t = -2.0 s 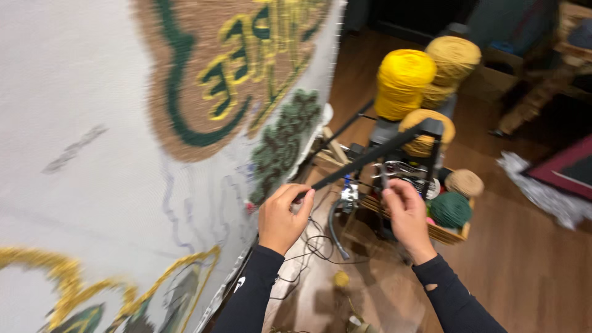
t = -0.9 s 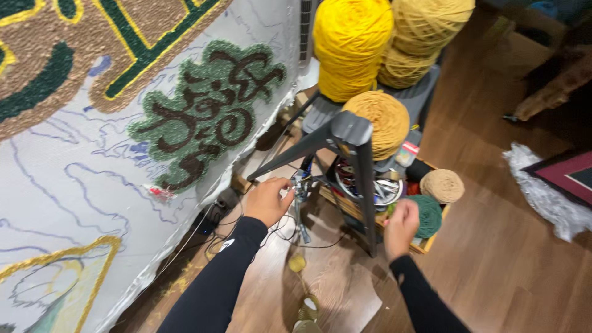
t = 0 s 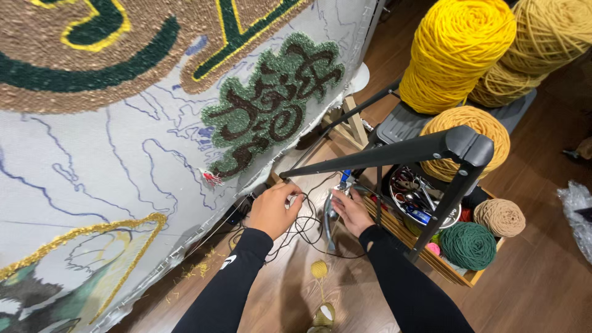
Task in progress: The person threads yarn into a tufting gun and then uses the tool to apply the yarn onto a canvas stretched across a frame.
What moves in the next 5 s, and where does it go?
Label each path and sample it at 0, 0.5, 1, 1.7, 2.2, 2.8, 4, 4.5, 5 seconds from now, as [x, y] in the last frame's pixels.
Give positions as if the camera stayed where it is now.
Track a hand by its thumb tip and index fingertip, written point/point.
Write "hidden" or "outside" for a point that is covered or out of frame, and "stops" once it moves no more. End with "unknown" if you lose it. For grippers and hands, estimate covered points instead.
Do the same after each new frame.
silver and blue tufting gun: [341, 192] [333, 202] [332, 211] outside outside outside outside outside outside
golden yellow yarn strand: hidden [331, 232] [326, 253] outside outside outside [215, 328] [169, 317] [45, 311]
left hand: [301, 197]/[299, 195] [295, 209]/[293, 203] [292, 226]/[292, 215] outside/[233, 324] outside outside outside outside outside
right hand: [336, 193]/[340, 187] [335, 195]/[337, 192] [339, 219]/[347, 203] outside outside outside outside outside outside

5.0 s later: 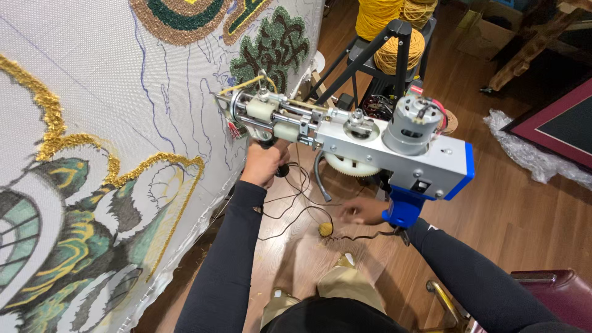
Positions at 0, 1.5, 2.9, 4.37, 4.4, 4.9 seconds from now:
silver and blue tufting gun: [356, 143] [236, 178] [258, 144] [233, 139] [232, 137] [223, 157]
golden yellow yarn strand: [245, 85] [466, 185] [210, 211] [185, 204] [184, 203] [184, 225]
left hand: [289, 140]/[283, 144] [189, 177]/[191, 168] [188, 184]/[184, 178] [162, 165]/[170, 167] [162, 168]/[171, 170] [158, 189]/[167, 190]
right hand: [342, 217]/[340, 212] [505, 149]/[511, 157] [334, 151]/[306, 162] [277, 163]/[273, 157] [276, 164]/[271, 161] [261, 176]/[251, 191]

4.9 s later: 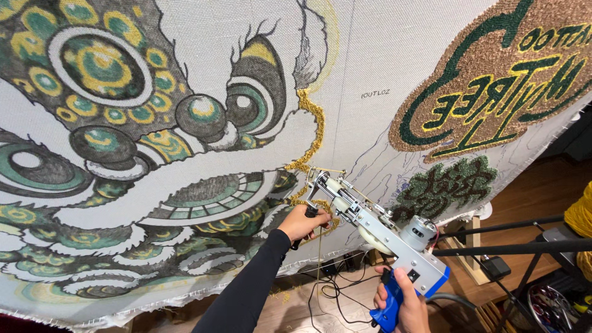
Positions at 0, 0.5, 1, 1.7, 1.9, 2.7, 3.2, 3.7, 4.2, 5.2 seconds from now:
silver and blue tufting gun: [382, 233] [371, 231] [360, 223] [346, 213] [344, 211] [343, 208] [345, 205] [347, 204] [346, 202] [350, 199]
golden yellow yarn strand: [320, 248] [312, 246] [305, 240] [294, 222] hidden hidden hidden hidden hidden hidden
left hand: [328, 216]/[329, 220] [319, 215]/[320, 218] [308, 206]/[309, 210] [303, 192]/[296, 197] [299, 187]/[286, 193] [298, 180]/[286, 183] [299, 177]/[288, 179] [303, 175]/[289, 178] [303, 174]/[287, 177] [305, 167]/[290, 170]
right hand: [399, 270]/[379, 270] [388, 262]/[367, 265] [373, 252]/[352, 256] [339, 242]/[331, 242] [339, 241]/[329, 244] [336, 236]/[325, 242] [338, 233]/[325, 238] [339, 233]/[327, 238] [337, 233]/[329, 237] [338, 230]/[332, 234]

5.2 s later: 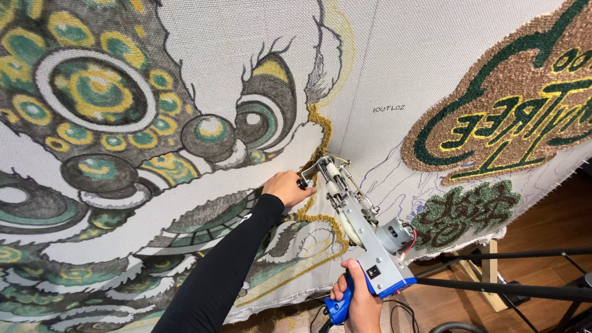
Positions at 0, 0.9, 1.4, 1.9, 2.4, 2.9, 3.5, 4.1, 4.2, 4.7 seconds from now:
silver and blue tufting gun: [364, 228] [367, 227] [370, 226] [372, 224] [372, 222] [374, 220] [374, 215] stops
left hand: [315, 192]/[299, 195] [319, 187]/[301, 192] [319, 184]/[305, 183] [323, 182]/[307, 184] [323, 179]/[304, 183] [322, 176]/[307, 178] [323, 172]/[304, 176] stops
right hand: [352, 264]/[345, 267] [353, 262]/[352, 265] [355, 260]/[350, 263] [356, 260]/[357, 264] [356, 259]/[358, 266] [357, 255]/[360, 258] stops

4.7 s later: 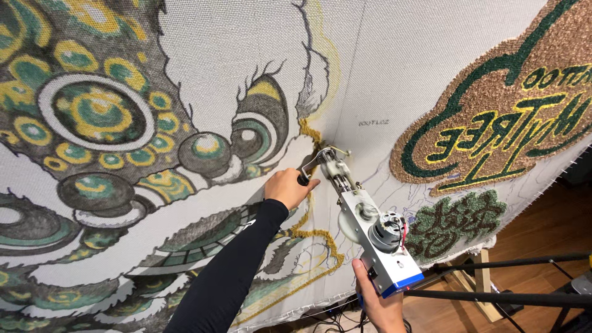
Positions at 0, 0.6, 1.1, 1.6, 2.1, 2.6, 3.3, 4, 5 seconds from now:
silver and blue tufting gun: [368, 223] [368, 220] [370, 216] [368, 212] [369, 208] [369, 206] [368, 201] [370, 194] [368, 195]
left hand: [319, 182]/[300, 187] [319, 180]/[301, 185] [322, 175]/[302, 185] [322, 174]/[303, 179] [323, 173]/[302, 176] [327, 172]/[307, 184] [329, 167]/[309, 183] [330, 161]/[311, 179] [326, 159]/[317, 173]
right hand: [356, 265]/[360, 271] [357, 263]/[361, 268] [359, 259]/[365, 261] [362, 263]/[365, 256] [366, 260]/[372, 250] [369, 256]/[377, 248] [372, 254]/[379, 243] [391, 251]/[393, 229] [400, 248]/[402, 224]

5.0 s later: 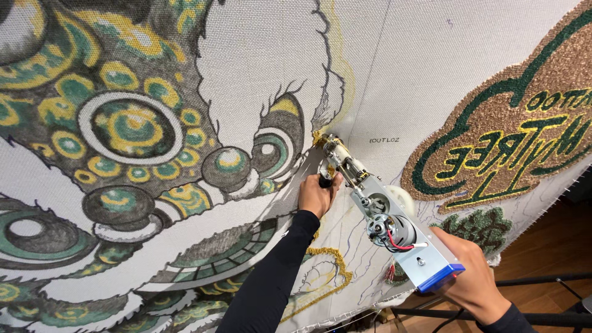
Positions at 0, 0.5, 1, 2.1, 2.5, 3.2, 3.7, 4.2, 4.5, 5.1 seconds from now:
silver and blue tufting gun: [385, 212] [384, 210] [382, 208] [391, 206] [397, 207] [440, 209] [512, 264] [500, 291] [522, 282] [339, 185]
golden yellow yarn strand: hidden hidden hidden [333, 214] [359, 228] [375, 236] [417, 288] [403, 325] [417, 325] [376, 296]
left hand: [341, 176]/[331, 189] [338, 175]/[326, 190] [329, 179]/[324, 188] [333, 171]/[317, 188] [334, 170]/[315, 186] [361, 199]/[367, 186] [421, 244]/[422, 243] [412, 276]/[410, 274] [421, 269]/[423, 268] [259, 226]/[265, 225]
right hand: [419, 265]/[421, 240] [418, 267]/[419, 238] [414, 264]/[416, 240] [390, 258]/[393, 262] [395, 251]/[378, 257] [474, 262]/[439, 261] [556, 329]/[505, 307] outside/[500, 327] outside/[509, 313] outside

